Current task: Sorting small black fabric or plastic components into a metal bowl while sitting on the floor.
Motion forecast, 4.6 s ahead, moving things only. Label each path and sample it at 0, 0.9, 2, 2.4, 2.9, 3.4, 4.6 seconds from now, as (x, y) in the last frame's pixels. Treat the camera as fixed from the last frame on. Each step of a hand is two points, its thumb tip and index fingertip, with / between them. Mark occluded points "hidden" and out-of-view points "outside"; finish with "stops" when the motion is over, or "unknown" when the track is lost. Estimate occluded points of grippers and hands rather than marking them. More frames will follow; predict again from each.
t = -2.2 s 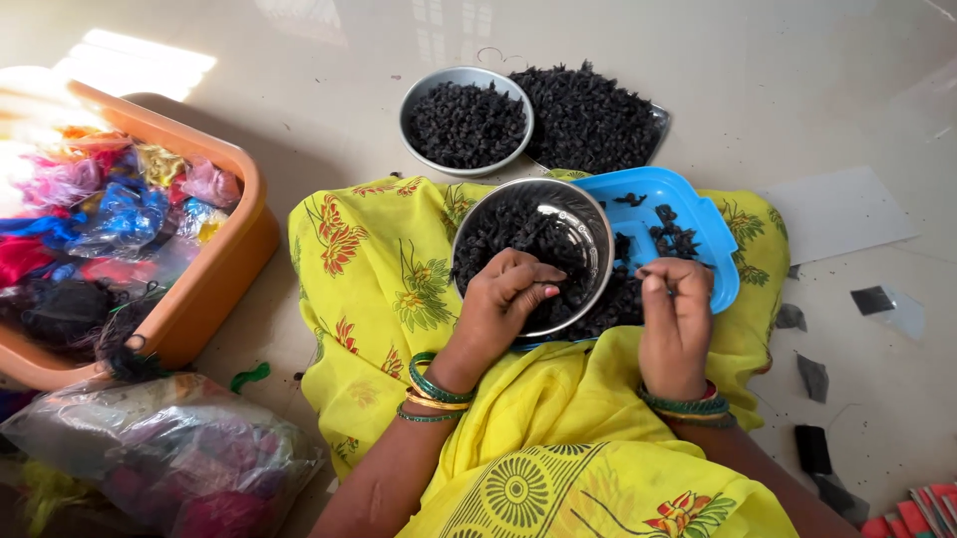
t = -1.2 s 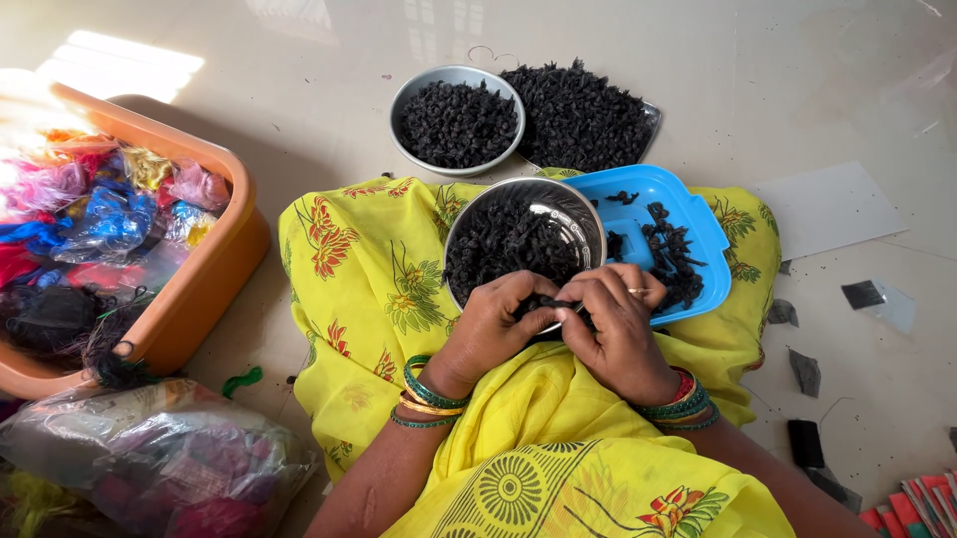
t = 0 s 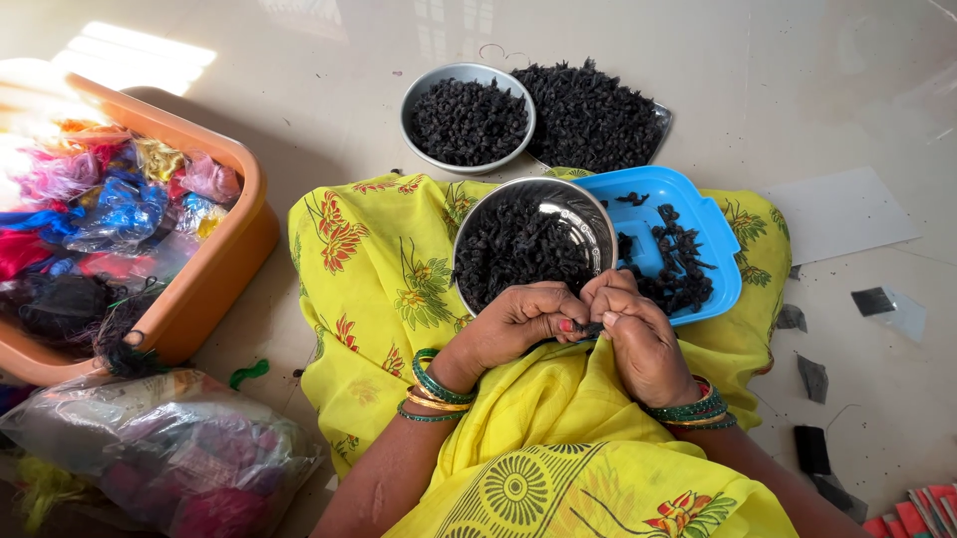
left hand: (574, 325)/(583, 328) (541, 293)/(564, 278) (558, 295)/(559, 289) (557, 299)/(556, 254) (560, 314)/(554, 250) (556, 301)/(555, 294) (567, 303)/(567, 288)
right hand: (610, 321)/(613, 332) (640, 274)/(660, 243) (611, 326)/(611, 324) (630, 277)/(658, 237) (553, 325)/(553, 300) (560, 312)/(572, 301) (647, 280)/(659, 262)

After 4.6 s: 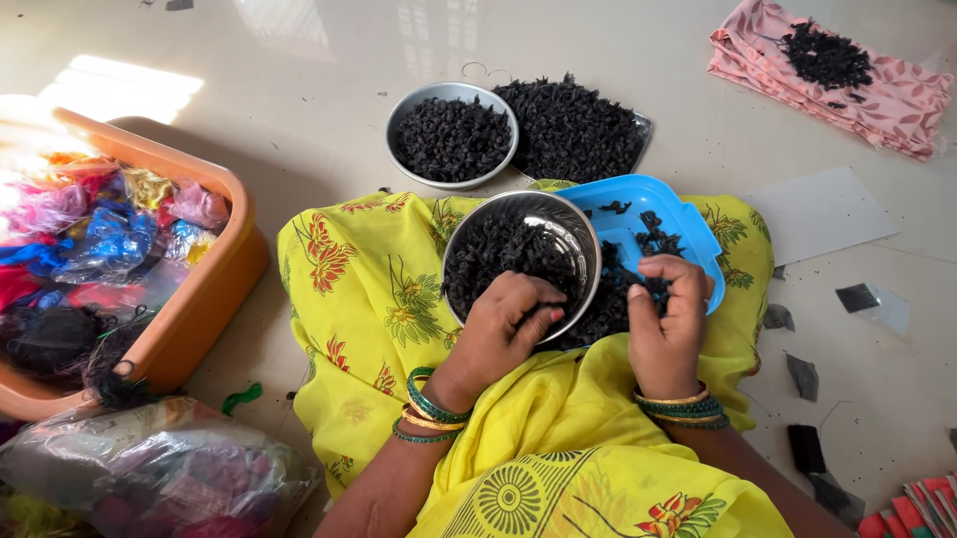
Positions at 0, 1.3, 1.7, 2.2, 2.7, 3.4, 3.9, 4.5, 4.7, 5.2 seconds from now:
black thread spool: (804, 448) (804, 448) (804, 448) (804, 448) (804, 448) (804, 448) (804, 448) (776, 414) (780, 376) (872, 82)
left hand: (557, 313)/(556, 299) (501, 269)/(506, 262) (561, 321)/(542, 283) (565, 336)/(563, 312) (550, 335)/(550, 324) (553, 326)/(550, 315) (530, 288)/(524, 282) (537, 294)/(531, 285) (534, 300)/(530, 290) (545, 299)/(539, 286)
right hand: (635, 288)/(645, 271) (605, 292)/(614, 275) (561, 338)/(559, 305) (571, 328)/(568, 313) (570, 336)/(576, 325) (563, 328)/(580, 333) (631, 298)/(638, 279) (767, 419)/(778, 396) (765, 394)/(764, 374) (738, 215)/(736, 208)

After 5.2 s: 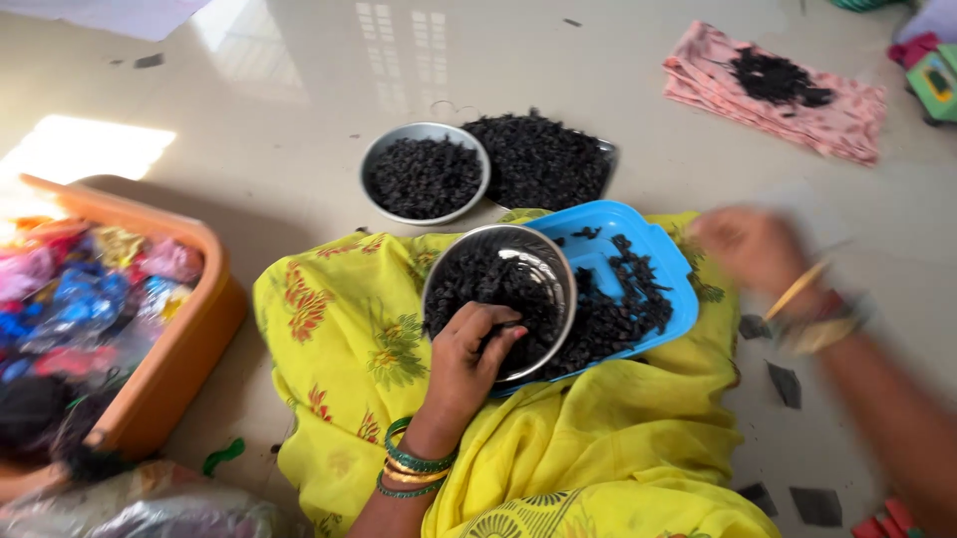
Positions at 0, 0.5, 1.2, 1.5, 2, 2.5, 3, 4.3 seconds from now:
left hand: (517, 332)/(511, 319) (509, 333)/(511, 318) (514, 348)/(514, 339) (518, 350)/(515, 344) (512, 346)/(512, 339) stops
right hand: (701, 233)/(698, 226) (535, 338)/(523, 321) (524, 351)/(516, 331) (522, 363)/(520, 336) (524, 349)/(525, 337) (520, 355)/(520, 347) (522, 353)/(526, 347) (648, 261)/(660, 258)

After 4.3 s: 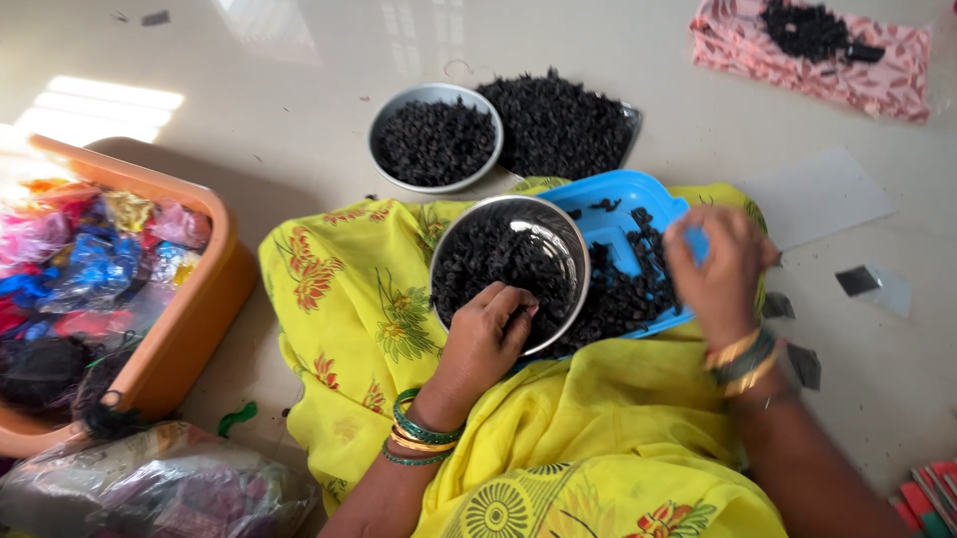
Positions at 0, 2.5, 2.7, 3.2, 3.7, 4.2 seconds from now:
pink leaf-print cloth with black pieces: (810, 54) (884, 105) (871, 119) (893, 129) (898, 350) (898, 350)
left hand: (526, 315)/(530, 303) (567, 441)/(567, 435) (583, 407)/(585, 398) (593, 329)/(597, 320) (551, 286)/(565, 255) (552, 309)/(554, 294)
right hand: (671, 231)/(684, 228) (830, 244)/(866, 210) (824, 276)/(844, 241) (808, 323)/(807, 306) (759, 421)/(749, 407) (563, 324)/(558, 287)

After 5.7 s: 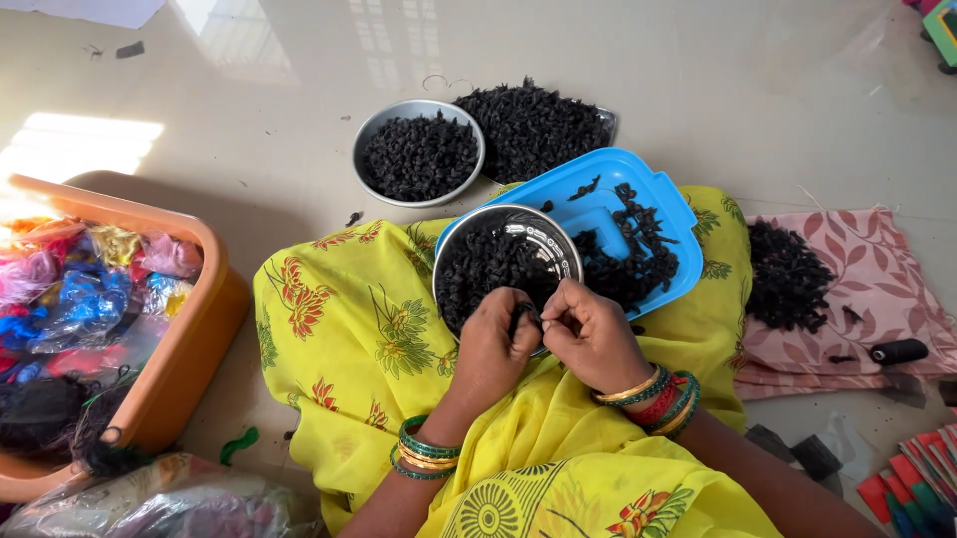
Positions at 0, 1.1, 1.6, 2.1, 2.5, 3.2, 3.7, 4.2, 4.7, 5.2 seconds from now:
shiny steel bowl of black pieces: (508, 281) (488, 328) (473, 312) stops
left hand: (525, 318)/(521, 304) (512, 286)/(506, 276) (525, 310)/(531, 285) (543, 318)/(541, 306) (543, 326)/(542, 312) (523, 299)/(525, 280) (534, 311)/(510, 257) (533, 320)/(530, 313) stops
right hand: (550, 329)/(550, 322) (555, 322)/(545, 303) (550, 318)/(552, 267) (555, 321)/(558, 315) (560, 326)/(562, 319) (597, 292)/(605, 259) (548, 323)/(544, 306) (557, 316)/(561, 310) (547, 327)/(556, 324) (554, 341)/(564, 335)

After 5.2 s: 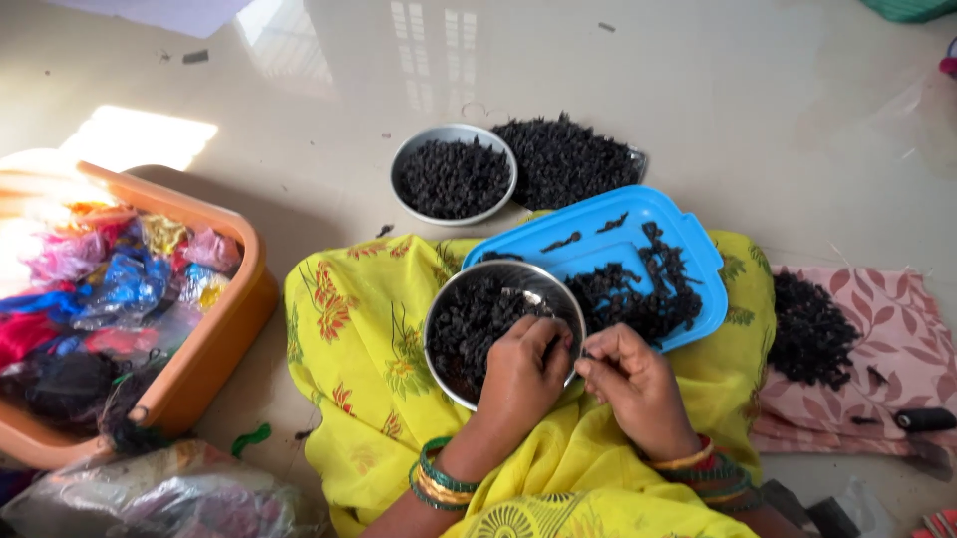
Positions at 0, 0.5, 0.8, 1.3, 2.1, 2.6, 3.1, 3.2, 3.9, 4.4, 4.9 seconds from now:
left hand: (565, 347)/(564, 339) (549, 327)/(553, 307) (546, 330)/(542, 286) (555, 344)/(562, 316) (556, 342)/(557, 335) (521, 306)/(521, 299) (536, 324)/(534, 295) (535, 325)/(533, 298) (542, 324)/(542, 314) (535, 320)/(538, 309) (530, 310)/(518, 299)
right hand: (584, 368)/(594, 363) (628, 316)/(632, 304) (603, 322)/(598, 289) (572, 343)/(569, 325) (589, 373)/(584, 371) (610, 361)/(610, 355) (557, 341)/(553, 302) (547, 333)/(546, 310) (553, 337)/(561, 332) (561, 343)/(568, 337) (627, 296)/(623, 280)

